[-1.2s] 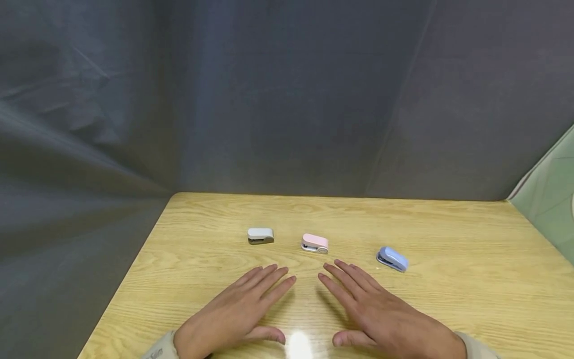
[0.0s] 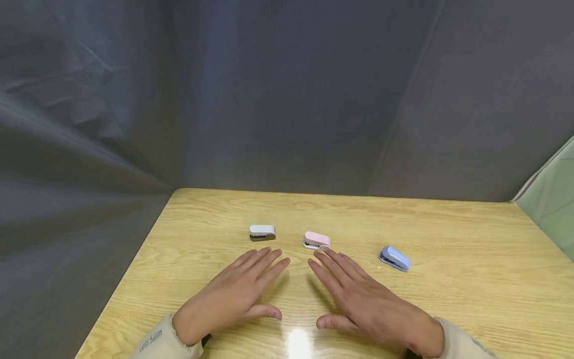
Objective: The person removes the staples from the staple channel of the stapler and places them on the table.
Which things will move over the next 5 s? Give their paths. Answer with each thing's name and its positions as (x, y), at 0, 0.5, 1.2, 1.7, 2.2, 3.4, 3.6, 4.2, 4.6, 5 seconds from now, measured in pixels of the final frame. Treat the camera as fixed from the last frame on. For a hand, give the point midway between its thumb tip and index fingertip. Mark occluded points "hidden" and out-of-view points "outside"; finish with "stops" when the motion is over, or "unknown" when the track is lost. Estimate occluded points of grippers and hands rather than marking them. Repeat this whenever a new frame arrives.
left hand: (291, 287) (289, 278) (278, 261) (270, 245) (263, 231) (260, 228) (261, 230) (262, 236) stops
right hand: (320, 292) (310, 280) (299, 262) (287, 249) (277, 239) (267, 223) (267, 224) (265, 229) (266, 235) (266, 237)

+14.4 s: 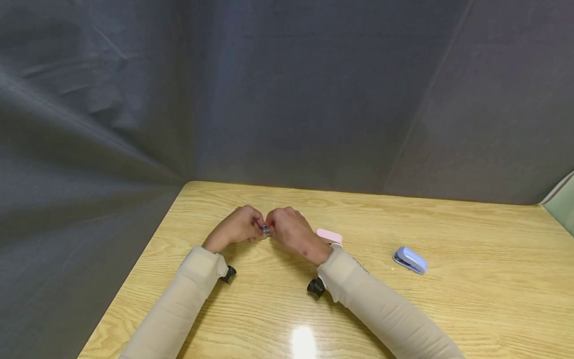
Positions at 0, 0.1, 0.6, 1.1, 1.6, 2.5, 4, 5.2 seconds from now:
white and gray mini stapler: (266, 231) (266, 231) (266, 232) (265, 232) (265, 233) (269, 230) (278, 227) (277, 228)
strip of metal staples: hidden hidden hidden (265, 229) (265, 228) hidden (277, 263) (276, 263)
right hand: (275, 228) (273, 228) (273, 229) (272, 228) (273, 227) (283, 239) (289, 263) (288, 258)

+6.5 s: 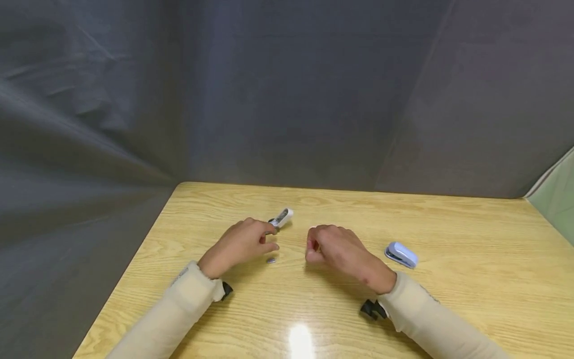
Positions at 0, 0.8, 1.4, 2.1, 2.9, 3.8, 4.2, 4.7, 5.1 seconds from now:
left hand: (285, 242) (305, 243) (317, 242) stops
right hand: (321, 253) (331, 235) (332, 239) (329, 239) (327, 240) (327, 241) (328, 239) (332, 237) (334, 235)

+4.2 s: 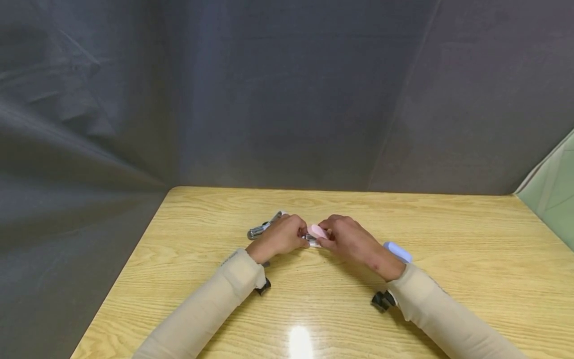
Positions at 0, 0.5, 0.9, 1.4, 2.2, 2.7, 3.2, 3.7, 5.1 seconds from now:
right hand: (324, 240) (327, 238) (329, 236) (334, 237) (336, 233) (336, 220) (328, 233) (329, 234) (328, 239)

